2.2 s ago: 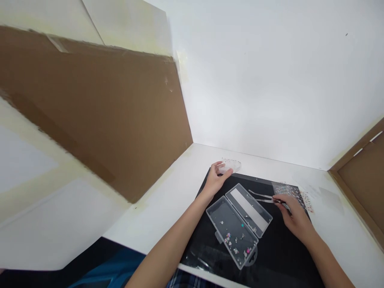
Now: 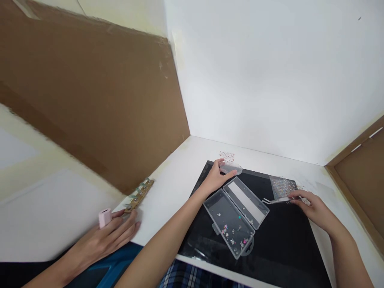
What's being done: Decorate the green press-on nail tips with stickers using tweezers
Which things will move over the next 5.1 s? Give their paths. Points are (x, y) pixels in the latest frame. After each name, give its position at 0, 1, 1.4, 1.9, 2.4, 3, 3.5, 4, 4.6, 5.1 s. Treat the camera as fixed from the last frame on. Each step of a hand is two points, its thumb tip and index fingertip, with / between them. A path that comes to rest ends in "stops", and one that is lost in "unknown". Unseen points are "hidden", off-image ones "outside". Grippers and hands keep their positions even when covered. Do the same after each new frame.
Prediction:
curved metal tweezers: (282, 200) (282, 199) (279, 196) (282, 192) (283, 183) (283, 186) (281, 184) (283, 185) (285, 187) (282, 183)
round clear plastic dish: (230, 169) (231, 170) (247, 182) (250, 185) (250, 184) (251, 186) (248, 182) (249, 183) (250, 186) (220, 159)
left hand: (236, 170)/(224, 159) (237, 172)/(225, 159) (247, 193)/(243, 166) (246, 195)/(246, 168) (250, 205)/(245, 166) (252, 206)/(248, 168) (250, 201)/(244, 166) (247, 194)/(244, 166) (246, 198)/(245, 167) (225, 166)/(214, 151)
right hand: (290, 199)/(288, 198) (289, 199)/(288, 198) (288, 197)/(285, 195) (289, 196)/(283, 194) (292, 191)/(285, 189) (293, 190)/(288, 190) (293, 190)/(290, 187) stops

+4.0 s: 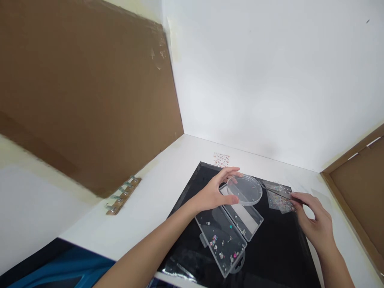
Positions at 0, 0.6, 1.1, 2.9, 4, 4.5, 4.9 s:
curved metal tweezers: (280, 193) (282, 195) (279, 191) (295, 181) (293, 181) (282, 185) (280, 189)
round clear plastic dish: (244, 190) (245, 193) (214, 162) (197, 159) stops
clear hinged plastic box: (229, 231) (229, 231) (229, 231) (229, 231) (229, 231) (222, 215) (217, 203)
wooden stand with green nail tips: (124, 196) (124, 196) (124, 196) (215, 204) (267, 207) stops
left hand: (242, 203)/(239, 171) (241, 208)/(240, 173) (219, 169)/(208, 153) (198, 209)/(182, 195) (228, 222)/(238, 186) unknown
right hand: (293, 200)/(290, 197) (294, 200)/(290, 199) (293, 199)/(288, 196) (294, 191)/(293, 186) (297, 189)/(287, 189) (290, 190)/(281, 192) (290, 194)/(282, 191)

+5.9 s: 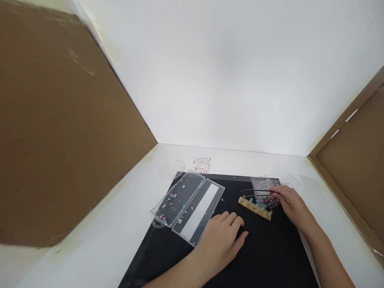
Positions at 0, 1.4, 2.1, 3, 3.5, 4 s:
curved metal tweezers: (260, 193) (261, 193) (263, 194) (274, 179) (270, 180) (274, 181)
clear hinged plastic box: (188, 206) (188, 206) (188, 206) (188, 206) (184, 217) (194, 242)
left hand: (242, 231)/(241, 230) (245, 237)/(241, 231) (246, 238)/(241, 232) (164, 195)/(161, 186) (148, 205)/(151, 196) (164, 217)/(173, 199)
right hand: (274, 192)/(267, 191) (275, 193)/(268, 191) (276, 194)/(270, 192) (283, 187)/(281, 180) (280, 189)/(277, 182) (283, 190)/(282, 182)

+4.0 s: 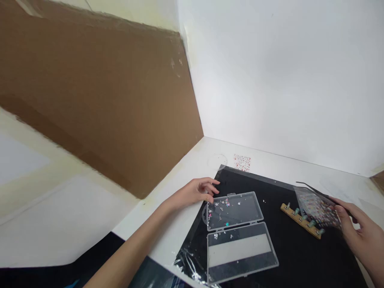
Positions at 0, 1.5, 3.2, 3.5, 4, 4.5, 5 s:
curved metal tweezers: (321, 196) (325, 201) (293, 221) (294, 224) (295, 225) (296, 227) (298, 227)
tiny shiny nail decoration: hidden (268, 193) (268, 214) stops
left hand: (216, 200)/(219, 186) (259, 206)/(237, 215) (250, 219)/(228, 224) (254, 224)/(232, 228) (254, 226)/(231, 226) (252, 228)/(230, 227) (251, 228)/(233, 225)
right hand: (335, 209)/(331, 200) (332, 216)/(330, 205) (314, 225)/(304, 210) (314, 226)/(300, 213) (316, 227)/(301, 214) (318, 227)/(305, 221) (315, 227)/(303, 221)

